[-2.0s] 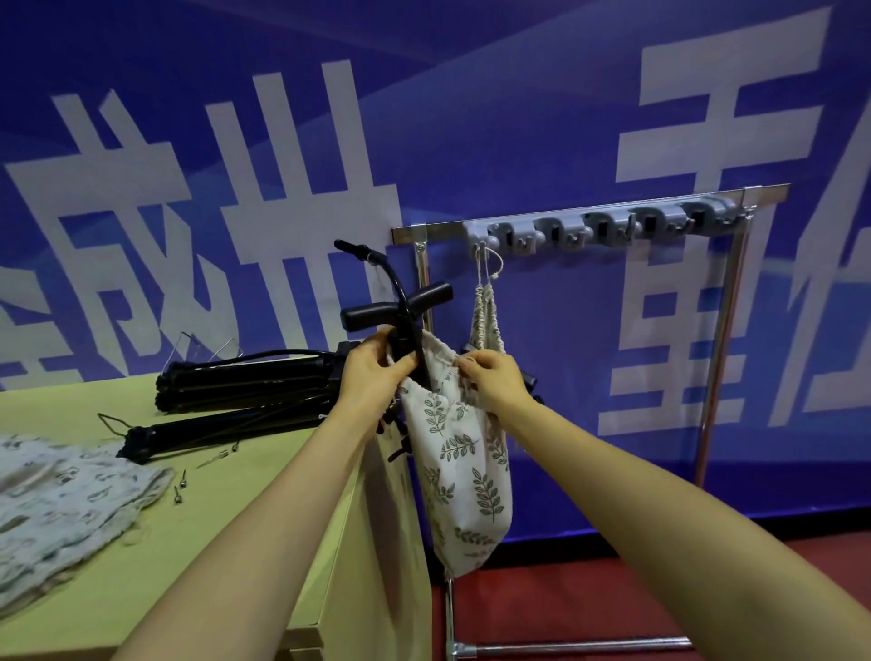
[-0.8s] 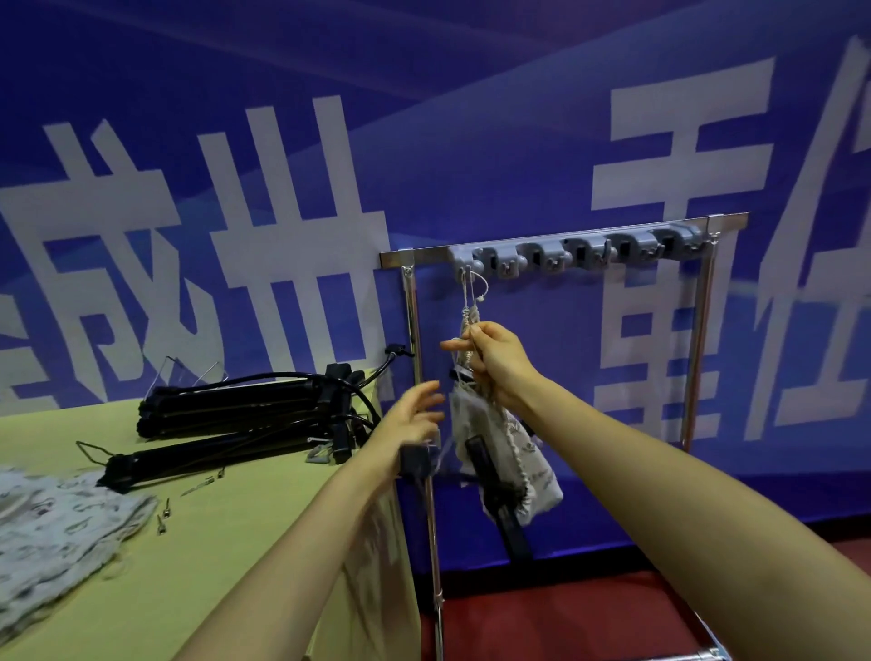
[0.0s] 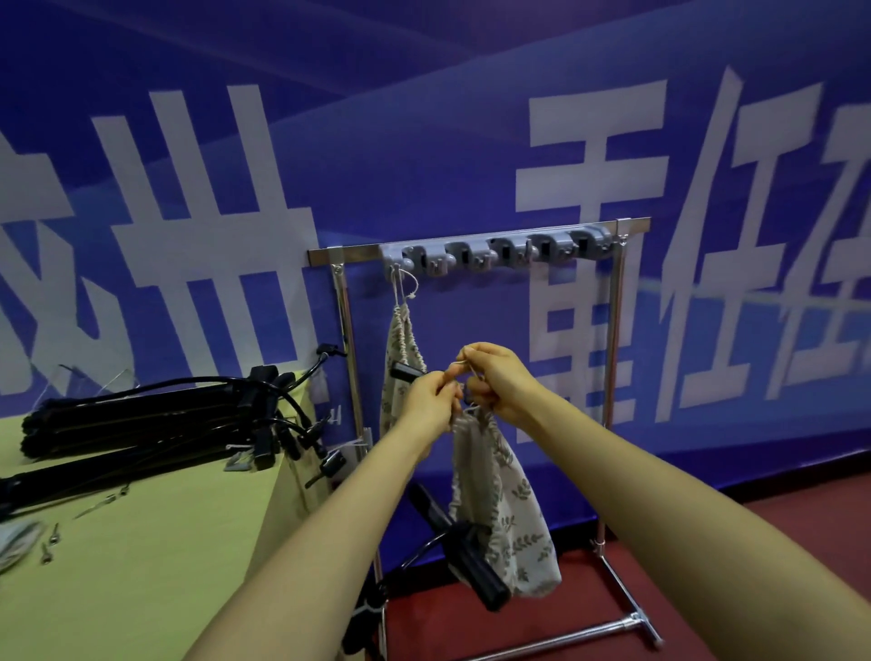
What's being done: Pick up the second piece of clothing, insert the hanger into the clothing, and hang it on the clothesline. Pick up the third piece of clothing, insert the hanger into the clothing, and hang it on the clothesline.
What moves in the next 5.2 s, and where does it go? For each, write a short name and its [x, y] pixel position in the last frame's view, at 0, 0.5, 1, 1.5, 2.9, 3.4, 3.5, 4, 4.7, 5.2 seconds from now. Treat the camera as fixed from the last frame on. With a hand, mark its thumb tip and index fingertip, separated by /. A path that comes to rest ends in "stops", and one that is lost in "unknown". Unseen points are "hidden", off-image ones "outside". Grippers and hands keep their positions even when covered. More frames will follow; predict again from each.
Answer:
leaf-print drawstring bag: [504, 504] [541, 415] [469, 346] [442, 370] stops
black hand pump: [463, 542] [511, 460] [482, 392] [481, 383] [488, 372] stops
white cartoon-print drawstring bag: [16, 542] [16, 542] [16, 542] [16, 542] [16, 542] outside outside outside outside outside
small metal inflation needle: [54, 534] [54, 534] [54, 534] [54, 534] [54, 534] [54, 534] [54, 534] [57, 534] [45, 472] hidden
left hand: [449, 380]/[465, 384] [487, 332]/[501, 339] [431, 277]/[446, 284] [417, 267]/[428, 277] [144, 429]/[149, 450] outside outside outside outside [31, 290]/[60, 294]
right hand: [467, 352]/[458, 361] [510, 300]/[504, 307] [456, 255]/[451, 258] [450, 250]/[444, 248] [185, 386]/[200, 404] [45, 459]/[74, 463] [41, 469]/[70, 472] [41, 530]/[73, 516] [46, 476]/[37, 497] [66, 403]/[27, 406]

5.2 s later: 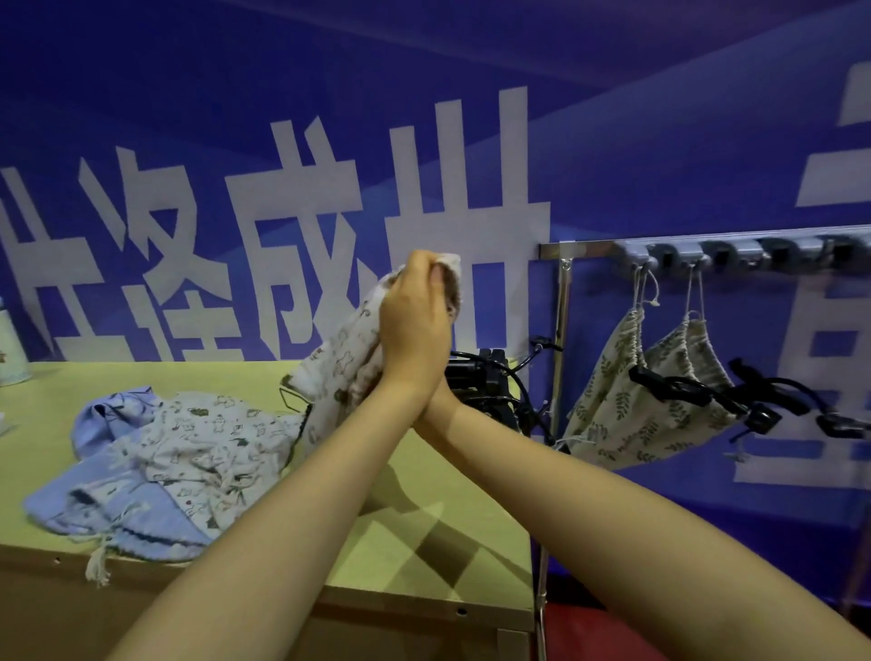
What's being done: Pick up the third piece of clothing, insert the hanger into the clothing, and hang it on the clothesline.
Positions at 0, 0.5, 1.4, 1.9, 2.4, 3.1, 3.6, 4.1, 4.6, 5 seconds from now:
white cartoon-print drawstring bag: [351, 354] [638, 365] [675, 501] [611, 494] [564, 519] [517, 467] [509, 460] [527, 460] [547, 458] [567, 473]
black hand pump: [470, 365] [470, 365] [470, 365] [470, 365] [470, 365] [416, 358] [413, 360] [437, 312] [495, 335] [506, 342]
left hand: [424, 263]/[430, 269] [702, 190]/[697, 202] [572, 397]/[611, 397] [540, 412]/[561, 372] [467, 441]/[486, 403] [445, 420]/[470, 388] [442, 422]/[472, 391] [468, 383]/[472, 386] [473, 310]/[477, 355] [468, 332]/[485, 361]
right hand: [399, 355]/[387, 354] [613, 292]/[601, 282] [691, 368]/[688, 381] [583, 423]/[585, 429] [522, 372]/[521, 374] [472, 373]/[480, 344] [447, 379]/[451, 357] [474, 331]/[474, 310] [536, 351]/[531, 328] [518, 360]/[532, 381]

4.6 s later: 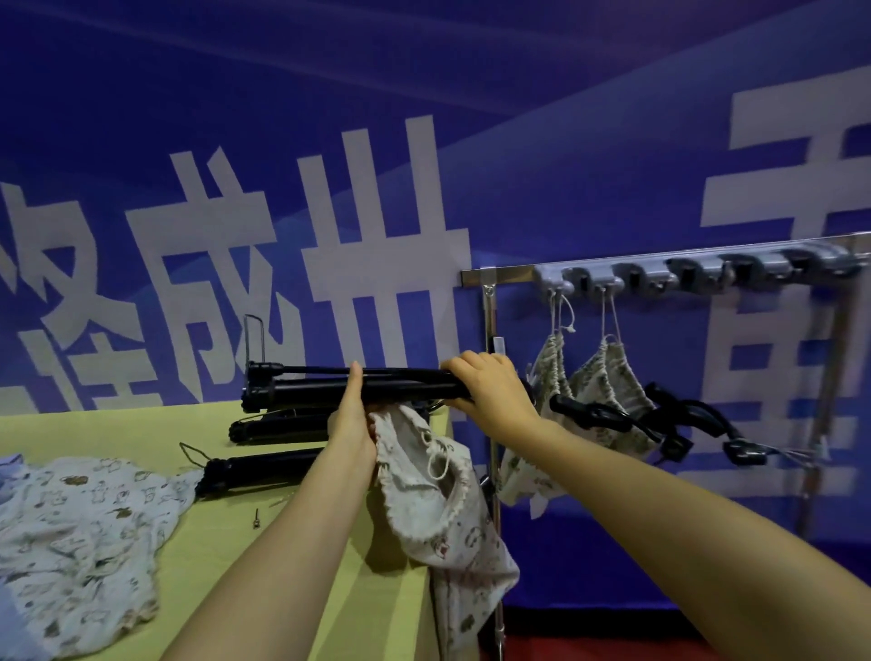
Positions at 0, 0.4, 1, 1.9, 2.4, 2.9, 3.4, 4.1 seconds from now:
white cartoon-print drawstring bag: [442, 518] [462, 534] [459, 523] [460, 514] [513, 474] [556, 498] [558, 504] [612, 538]
black hand pump: [374, 387] [388, 392] [434, 352] [471, 353] [506, 360] [525, 379] [512, 391] [564, 445]
left hand: [371, 353]/[390, 396] [372, 374]/[393, 403] [431, 421]/[435, 407] [406, 415]/[426, 381] [472, 363]/[488, 322] [535, 346]/[527, 345] [512, 344]/[509, 350] [565, 393]/[549, 404]
right hand: [446, 390]/[441, 365] [417, 405]/[436, 426] [465, 321]/[466, 330] [450, 319]/[468, 304] [477, 363]/[496, 341] [576, 397]/[575, 381] [572, 395]/[555, 374] [642, 366]/[618, 375]

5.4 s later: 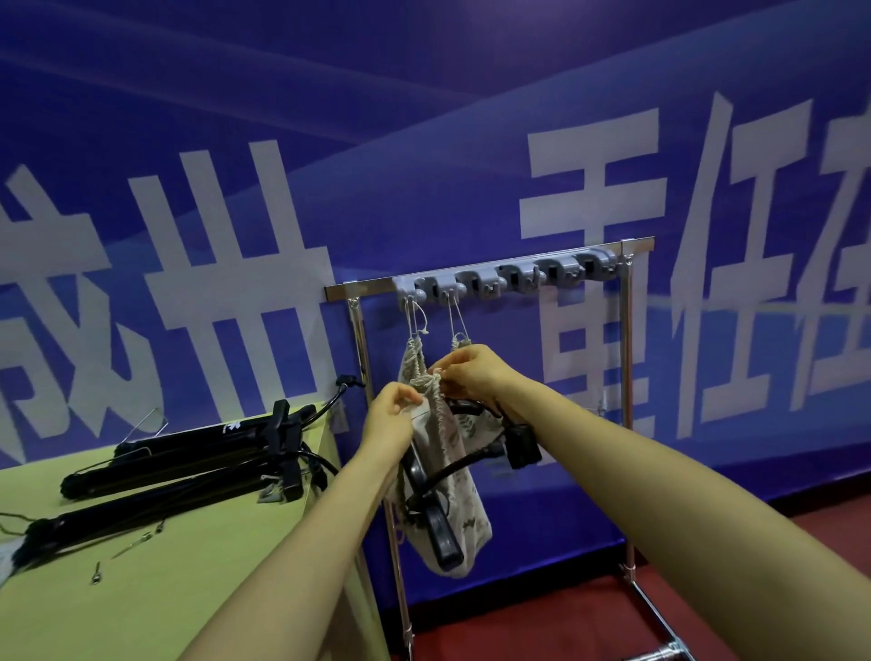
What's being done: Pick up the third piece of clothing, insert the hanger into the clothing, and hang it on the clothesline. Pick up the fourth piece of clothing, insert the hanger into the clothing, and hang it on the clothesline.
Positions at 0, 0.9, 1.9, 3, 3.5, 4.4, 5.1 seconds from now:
white cartoon-print drawstring bag: [449, 484] [410, 488] [443, 486] [621, 388] [513, 400] [502, 398] [502, 398]
black hand pump: [425, 497] [447, 522] [487, 517] [643, 422] [538, 400] stops
left hand: [406, 411]/[421, 401] [400, 393]/[409, 404] [441, 403]/[454, 402] [605, 323]/[623, 333] [496, 317]/[501, 319] [455, 336]/[464, 345] [91, 517]/[81, 538]
right hand: [443, 374]/[434, 377] [431, 371]/[424, 368] [465, 348]/[467, 355] [590, 280]/[587, 285] [503, 274]/[505, 279] [461, 280]/[463, 287] [133, 468]/[151, 479]

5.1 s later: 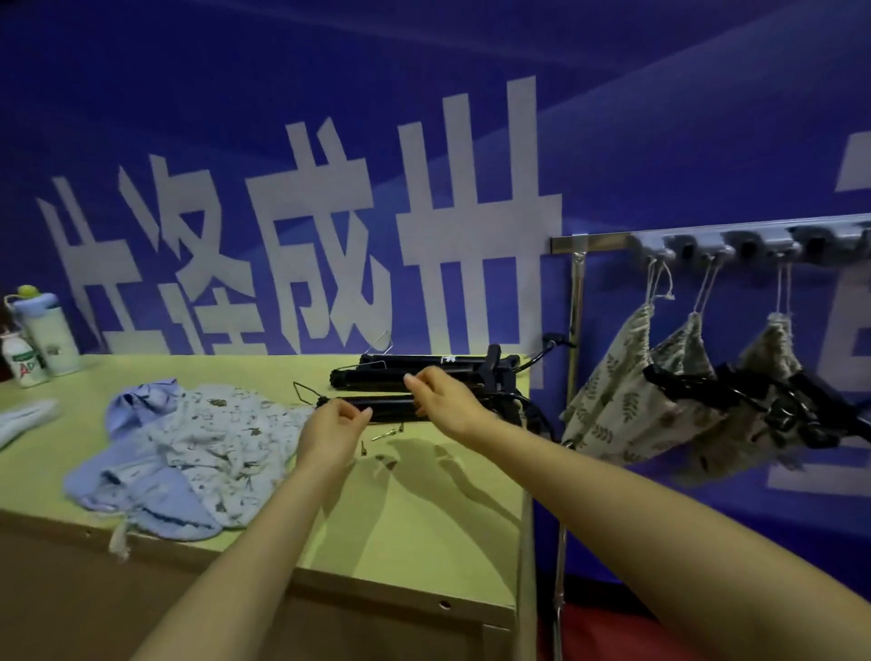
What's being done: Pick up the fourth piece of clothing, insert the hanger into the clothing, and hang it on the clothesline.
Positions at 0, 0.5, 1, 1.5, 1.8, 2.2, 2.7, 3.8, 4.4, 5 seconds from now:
white cartoon-print drawstring bag: [231, 443] [229, 437] [245, 435] [258, 348] [408, 319] [661, 442] [611, 496] [516, 502] [482, 487] [500, 476]
small metal inflation needle: [384, 435] [384, 435] [384, 435] [384, 435] [384, 435] [384, 435] [384, 435] [384, 435] [388, 431] [441, 392]
left hand: [369, 404]/[361, 418] [272, 450]/[252, 462] [229, 351]/[247, 365] [324, 278]/[323, 269] [463, 229]/[470, 231] [558, 274]/[564, 290] [530, 400]/[547, 400] [407, 472]/[439, 451] [373, 472]/[404, 449] [401, 438]/[428, 403]
right hand: [404, 374]/[410, 387] [371, 414]/[374, 424] [304, 415]/[319, 411] [309, 375]/[294, 367] [441, 301]/[427, 301] [616, 333]/[621, 357] [630, 380]/[645, 399] [409, 412]/[399, 406] [390, 431]/[388, 423] [446, 394]/[445, 396]

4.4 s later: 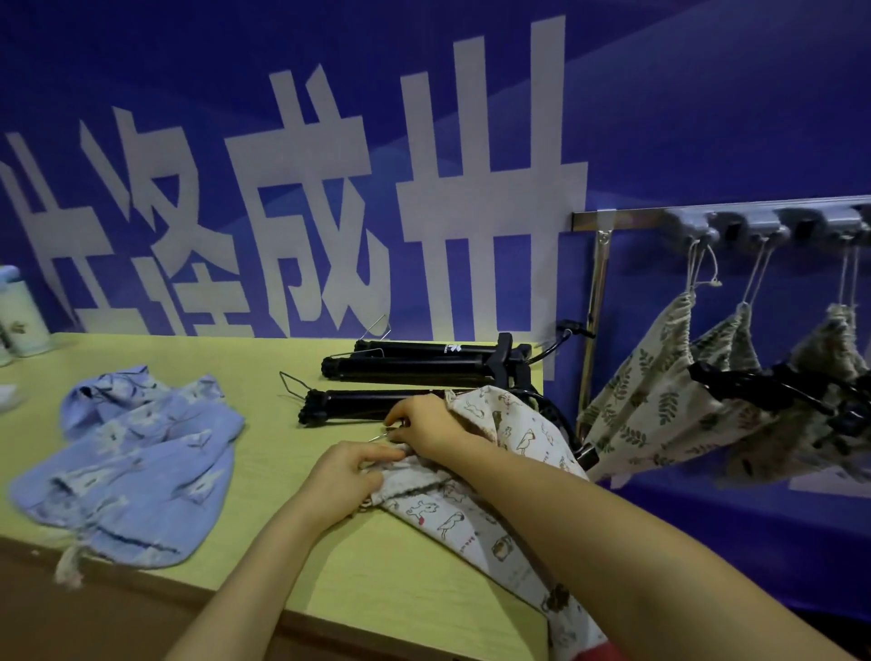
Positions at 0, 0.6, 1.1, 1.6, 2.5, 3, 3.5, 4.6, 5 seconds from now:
white cartoon-print drawstring bag: [497, 504] [516, 494] [638, 529] [570, 522] [552, 509] [557, 501] [562, 471] [566, 460] [564, 475]
black hand pump: [381, 405] [381, 405] [381, 405] [381, 405] [423, 402] [439, 372] [496, 357] [582, 299] [679, 274]
small metal inflation needle: [386, 432] [449, 392] hidden hidden hidden hidden hidden hidden hidden
left hand: [368, 481]/[404, 453] [401, 444]/[433, 403] [535, 471]/[566, 413] [488, 477]/[514, 424] [469, 462]/[497, 419] [483, 400]/[488, 421] [488, 342]/[492, 372] [522, 366]/[517, 372] [488, 412]/[498, 404]
right hand: [388, 431]/[386, 421] [455, 394]/[453, 396] [622, 456]/[615, 453] [555, 388]/[554, 386] [485, 408]/[479, 382] [491, 383]/[494, 357] [559, 376]/[556, 340] [571, 291]/[577, 292] [667, 228]/[676, 234]

